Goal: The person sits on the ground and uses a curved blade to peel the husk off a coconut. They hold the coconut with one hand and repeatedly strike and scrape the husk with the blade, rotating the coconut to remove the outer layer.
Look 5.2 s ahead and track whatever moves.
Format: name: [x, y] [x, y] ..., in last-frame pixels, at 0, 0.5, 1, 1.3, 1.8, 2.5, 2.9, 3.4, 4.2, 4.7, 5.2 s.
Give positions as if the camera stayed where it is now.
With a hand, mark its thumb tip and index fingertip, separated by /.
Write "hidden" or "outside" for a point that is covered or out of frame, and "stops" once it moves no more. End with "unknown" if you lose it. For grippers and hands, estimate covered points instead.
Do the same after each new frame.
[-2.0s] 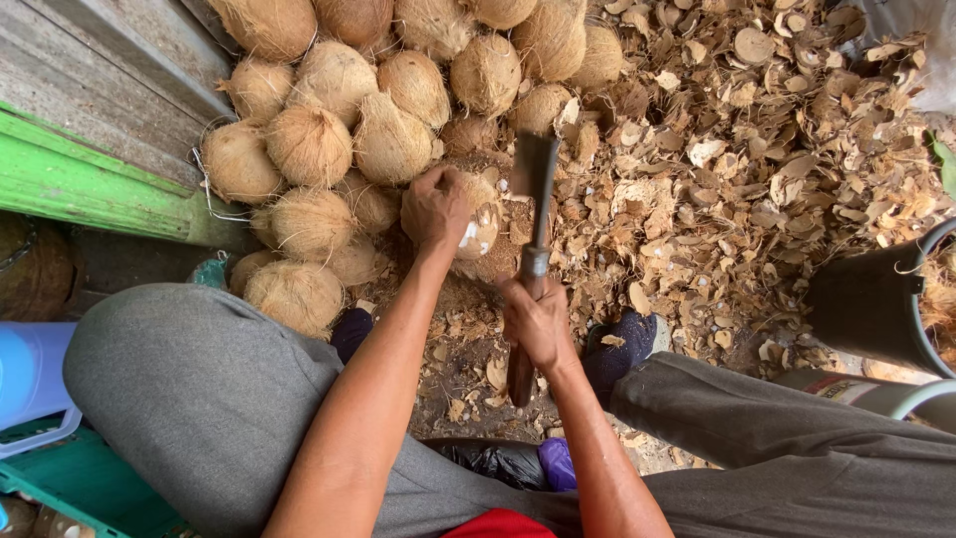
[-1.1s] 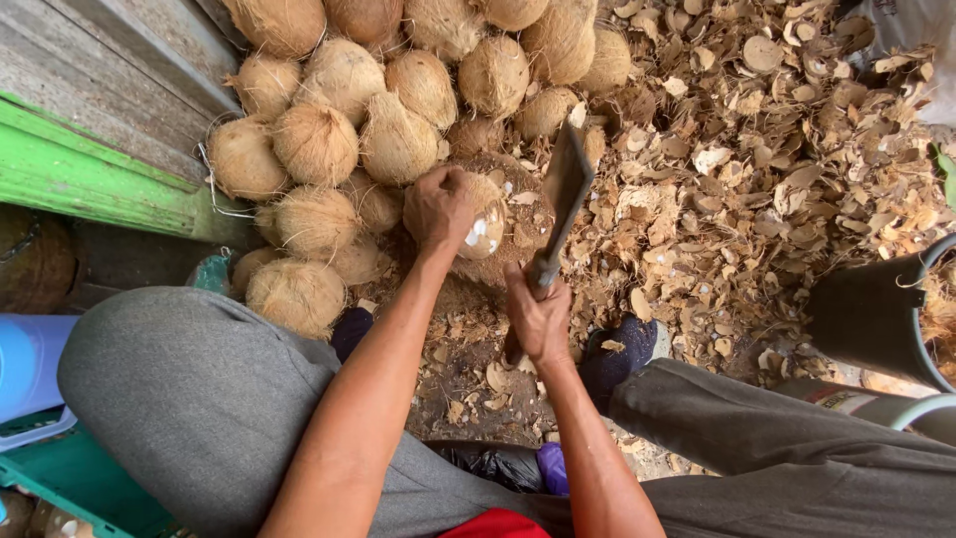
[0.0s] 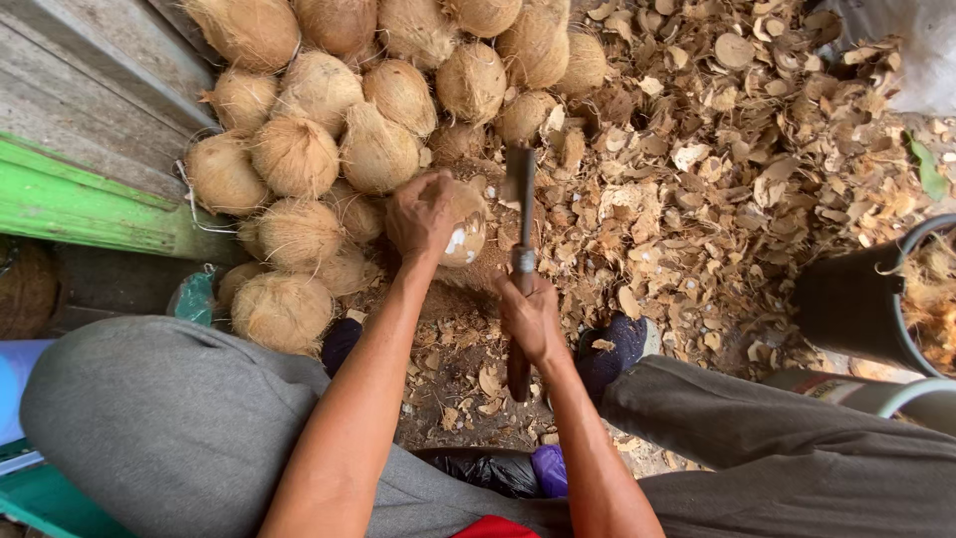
cleaver with wooden handle: [524, 262] [570, 250] [517, 264] [511, 275] [549, 238] [523, 269] [529, 262] [517, 269] [500, 270] [523, 273] [504, 276]
left hand: [446, 172]/[444, 188] [450, 168]/[450, 191] [450, 170]/[447, 200] [465, 176]/[440, 186] [463, 181]/[445, 190] [461, 179]/[456, 194] [461, 183]/[455, 197] [475, 195]/[446, 197] [440, 190]/[429, 191] stops
right hand: [500, 278]/[512, 300] [509, 272]/[517, 300] [493, 276]/[504, 298] [493, 288]/[497, 300] [527, 272]/[526, 281] [502, 274]/[517, 303] [505, 274]/[518, 305] [498, 292]/[510, 324] [481, 278]/[490, 303] [500, 295]/[511, 309] [482, 296]/[492, 313]

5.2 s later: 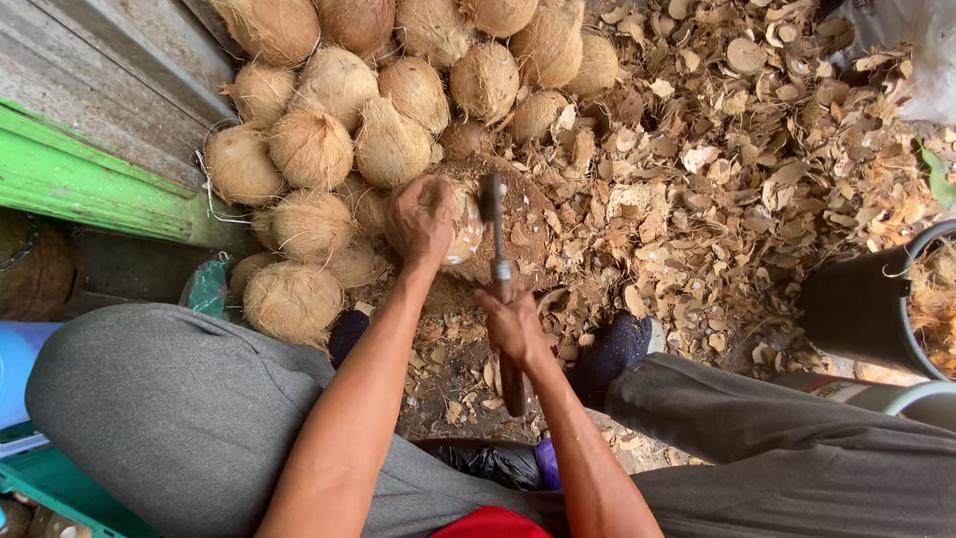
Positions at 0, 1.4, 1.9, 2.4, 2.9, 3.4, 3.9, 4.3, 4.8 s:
cleaver with wooden handle: [502, 276] [521, 268] [526, 272] [544, 261] [518, 265] [533, 255] [532, 251] [540, 256] [545, 246]
left hand: [444, 184]/[436, 191] [446, 190]/[423, 203] [451, 183]/[429, 182] [455, 179]/[418, 187] [458, 177]/[459, 186] [464, 180]/[458, 174] [462, 183]/[458, 180] [464, 186]/[457, 180] [467, 189]/[461, 188]
right hand: [480, 296]/[489, 313] [500, 286]/[510, 312] [506, 286]/[514, 305] [516, 269]/[531, 297] [502, 286]/[502, 306] [504, 267]/[517, 297] [503, 270]/[508, 295] [508, 266]/[518, 300] [511, 269]/[517, 301]

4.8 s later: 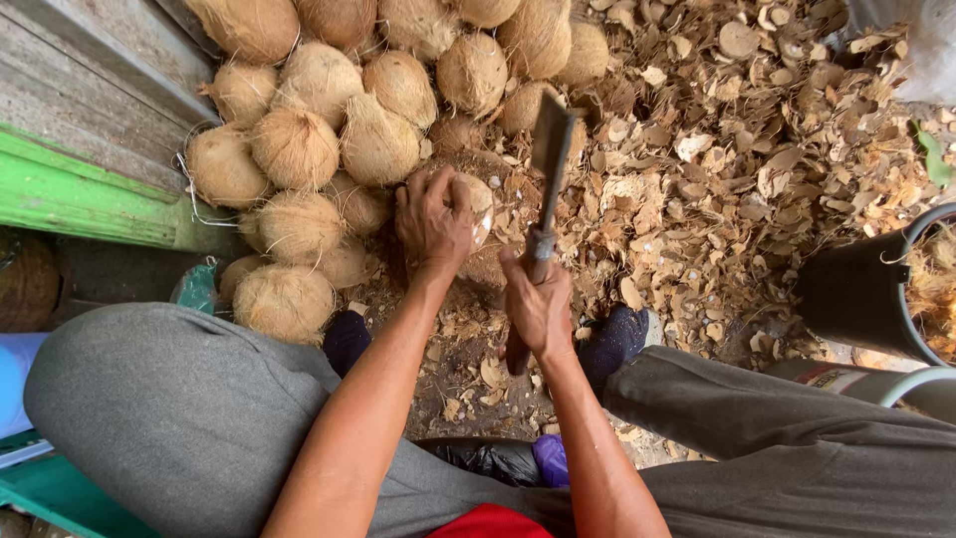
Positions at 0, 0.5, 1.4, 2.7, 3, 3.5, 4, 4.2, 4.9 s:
partly shelled coconut with white patches: [450, 214] [430, 219] [438, 213] [433, 216] [436, 214] [442, 215] [442, 217] [436, 213] [433, 211]
cleaver with wooden handle: [541, 239] [509, 268] [540, 235] [486, 270] [492, 267] [526, 257] [508, 275] [534, 251] [491, 268]
left hand: [460, 184]/[454, 182] [413, 175]/[413, 174] [432, 188]/[424, 179] [446, 188]/[420, 186] [465, 194]/[415, 176] [466, 200]/[431, 173] [453, 197]/[426, 177] [452, 190]/[420, 172] [444, 189]/[412, 174]
right hand: [508, 263]/[515, 295] [487, 280]/[495, 300] [499, 258]/[511, 292] [468, 292]/[469, 305] [472, 288]/[484, 304] [496, 273]/[512, 288] [479, 297]/[487, 311] [513, 275]/[514, 290] [469, 298]/[468, 302]

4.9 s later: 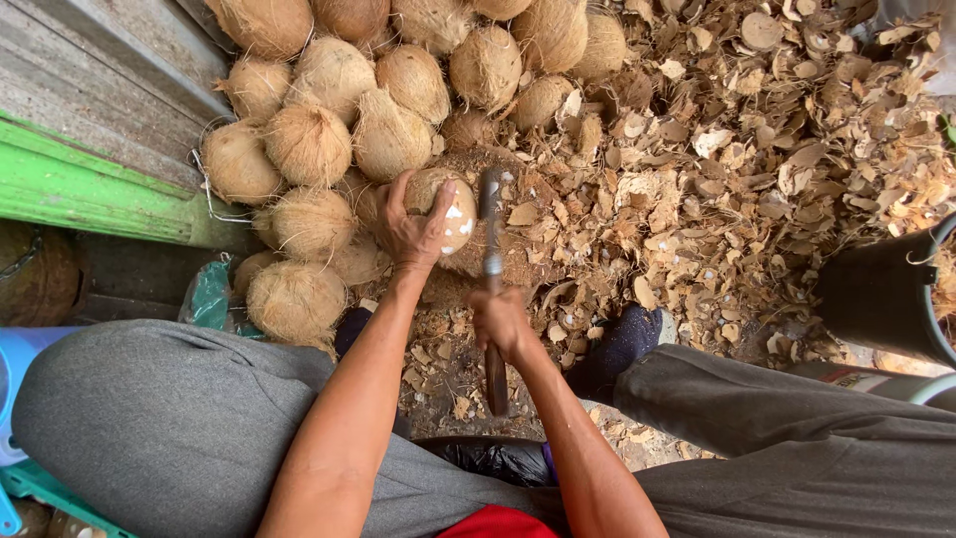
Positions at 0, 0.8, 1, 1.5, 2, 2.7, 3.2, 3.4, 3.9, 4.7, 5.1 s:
partly shelled coconut with white patches: [435, 211] [440, 213] [441, 217] [444, 209] [452, 207] [452, 202] [454, 202] [449, 208] [444, 201] [445, 208] [443, 218]
cleaver with wooden handle: [493, 269] [506, 275] [530, 260] [523, 270] [541, 255] [523, 253] [531, 268] [524, 275] [531, 253] [502, 261] [515, 266]
left hand: [446, 189]/[414, 173] [430, 178]/[416, 185] [434, 175]/[411, 187] [447, 177]/[416, 168] [443, 170]/[412, 183] [423, 164]/[407, 188] [436, 163]/[426, 183] [443, 167]/[430, 181] [453, 164]/[411, 169] [458, 187]/[432, 171] [460, 193]/[437, 167]
right hand: [471, 299]/[470, 303] [492, 298]/[489, 309] [503, 284]/[509, 303] [499, 288]/[507, 295] [524, 267]/[530, 282] [502, 260]/[511, 280] [517, 279]/[529, 297] [514, 286]/[530, 302] [507, 268]/[520, 298] [483, 283]/[487, 297] [489, 275]/[501, 301]

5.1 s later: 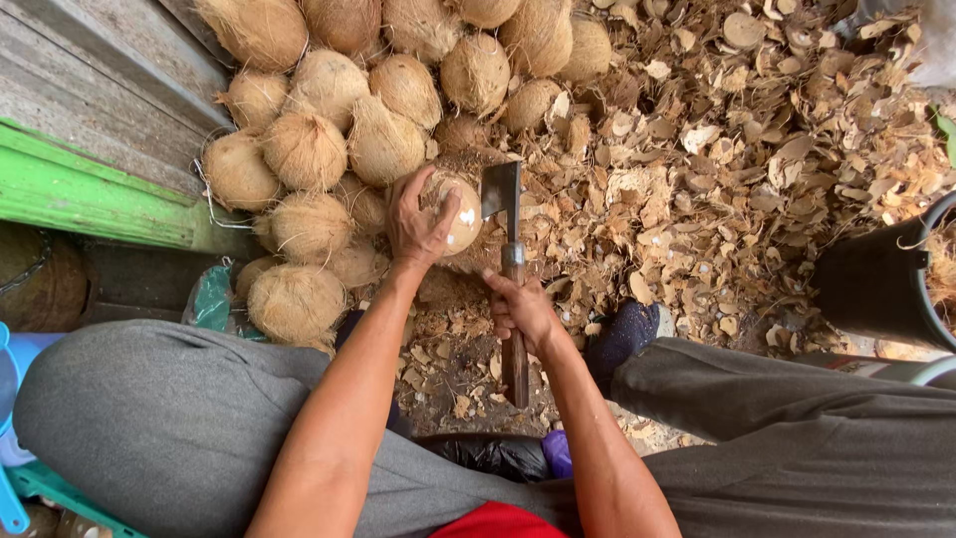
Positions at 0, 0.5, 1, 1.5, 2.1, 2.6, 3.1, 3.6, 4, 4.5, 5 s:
cleaver with wooden handle: [512, 260] [507, 271] [498, 261] [540, 252] [528, 255] [528, 251] [529, 254] [522, 256] [524, 237] [507, 248] [511, 246]
left hand: [457, 188]/[435, 164] [450, 171]/[420, 161] [453, 166]/[417, 164] [478, 219]/[442, 153] [453, 195]/[419, 179] [460, 185]/[423, 172] [492, 218]/[429, 178] [464, 186]/[439, 173] [434, 178]/[422, 178] [434, 175]/[449, 190] [443, 180]/[445, 186]
right hand: [486, 269]/[498, 295] [486, 281]/[494, 303] [485, 280]/[492, 297] [520, 269]/[526, 284] [523, 283]/[535, 284] [514, 278]/[528, 277] [519, 284]/[531, 273] [508, 272]/[512, 278] [505, 259]/[519, 284] [499, 257]/[509, 283] [495, 263]/[506, 282]

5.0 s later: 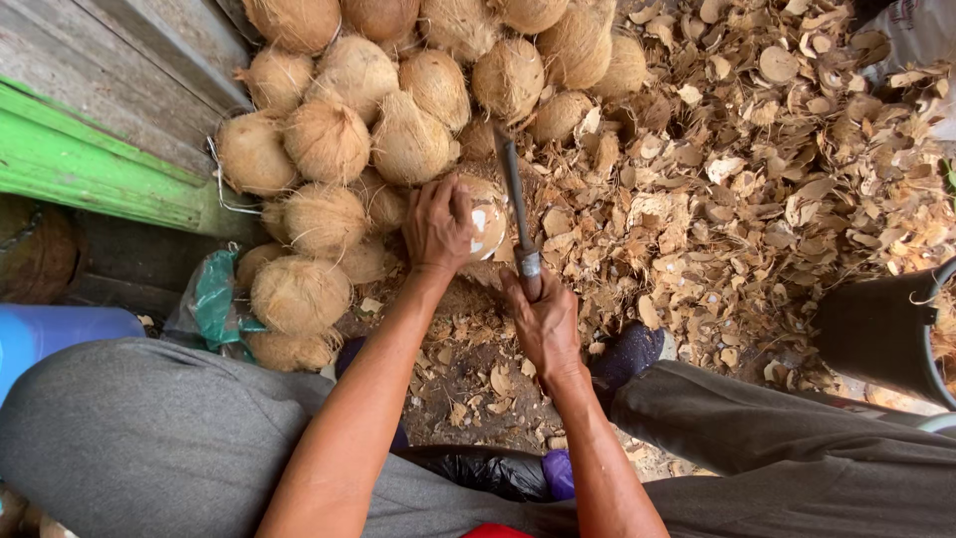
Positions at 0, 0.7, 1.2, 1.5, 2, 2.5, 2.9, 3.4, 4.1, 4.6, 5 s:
cleaver with wooden handle: [530, 263] [567, 250] [543, 270] [536, 260] [551, 250] [533, 260] [530, 262] [528, 267] [518, 272] [537, 257] [528, 269]
left hand: [465, 188]/[465, 193] [481, 182]/[477, 180] [481, 181]/[478, 172] [475, 180]/[480, 180] [476, 178]/[474, 170] [458, 176]/[457, 175] [462, 184]/[461, 180] [462, 171]/[466, 180] [452, 180]/[444, 183] [467, 188]/[439, 179] [470, 182]/[445, 168]
right hand: [513, 280]/[521, 299] [530, 271]/[542, 305] [520, 270]/[530, 300] [515, 275]/[534, 308] [520, 278]/[532, 312] [511, 274]/[523, 304] [510, 276]/[524, 306] [502, 282]/[515, 311] [499, 299]/[509, 329] [510, 277]/[519, 304] [512, 295]/[522, 319]

